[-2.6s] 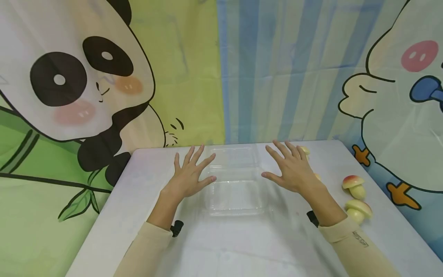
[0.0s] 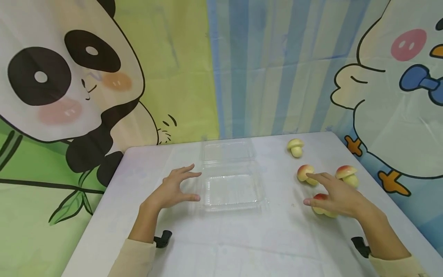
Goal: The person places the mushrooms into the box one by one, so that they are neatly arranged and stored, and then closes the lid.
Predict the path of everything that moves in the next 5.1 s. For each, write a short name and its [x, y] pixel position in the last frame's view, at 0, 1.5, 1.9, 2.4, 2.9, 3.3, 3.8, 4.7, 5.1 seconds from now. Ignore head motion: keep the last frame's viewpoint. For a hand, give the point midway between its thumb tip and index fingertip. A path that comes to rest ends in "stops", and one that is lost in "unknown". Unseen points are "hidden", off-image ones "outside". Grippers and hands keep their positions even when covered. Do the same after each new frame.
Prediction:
red-capped toy mushroom: [323, 206] [322, 206] [305, 196] [287, 187] [277, 182] [263, 178] [248, 173] [228, 172] [223, 173]
left hand: [198, 187] [201, 196] stops
right hand: [306, 189] [312, 205] [298, 194] [282, 186] [272, 181] [258, 177] [243, 174] [222, 172] [217, 174]

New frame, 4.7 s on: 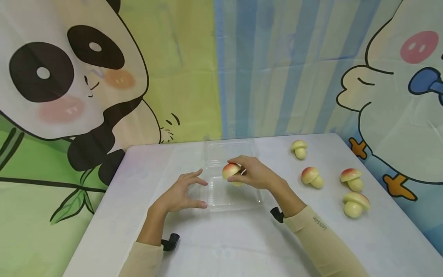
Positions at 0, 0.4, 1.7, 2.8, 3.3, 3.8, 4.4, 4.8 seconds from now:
red-capped toy mushroom: [233, 173] [227, 174] [219, 181] stops
right hand: [226, 173] [221, 174] [213, 180] [228, 175] [245, 169] [267, 170] [292, 170] [299, 173]

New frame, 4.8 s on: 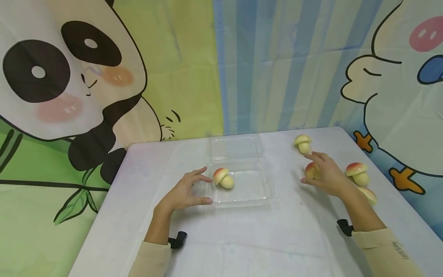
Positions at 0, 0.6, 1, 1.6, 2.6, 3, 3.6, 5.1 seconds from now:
red-capped toy mushroom: [314, 172] [316, 171] [316, 172] [315, 175] [296, 164] [285, 161] [267, 159] [243, 168]
right hand: [303, 169] [308, 171] [310, 172] [310, 175] [294, 163] [282, 159] [265, 158] [241, 166]

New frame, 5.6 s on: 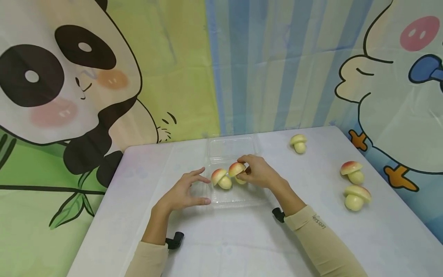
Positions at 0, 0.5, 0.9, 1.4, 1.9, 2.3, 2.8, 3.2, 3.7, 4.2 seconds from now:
right hand: [236, 170] [235, 172] [235, 172] [237, 170] [241, 168] [255, 168] [284, 169] [293, 171] [305, 171] [321, 176]

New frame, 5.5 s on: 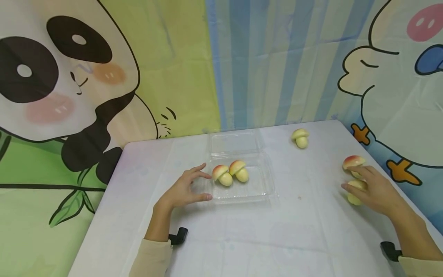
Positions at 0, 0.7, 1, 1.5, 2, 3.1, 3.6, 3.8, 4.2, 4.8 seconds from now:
red-capped toy mushroom: [357, 193] [357, 193] [359, 194] [351, 187] [345, 174] [316, 166] [303, 160] [298, 161] [291, 160] [277, 158]
right hand: [345, 179] [354, 182] [356, 183] [348, 181] [339, 171] [312, 162] [300, 157] [295, 158] [286, 158] [273, 158]

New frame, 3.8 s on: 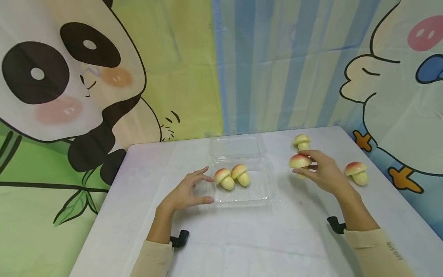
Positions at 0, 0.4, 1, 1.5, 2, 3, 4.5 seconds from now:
red-capped toy mushroom: [300, 165] [293, 164] [279, 162] [269, 162] [262, 165] [258, 170] [259, 174]
right hand: [297, 162] [288, 162] [275, 162] [265, 162] [258, 165] [254, 170] [257, 166]

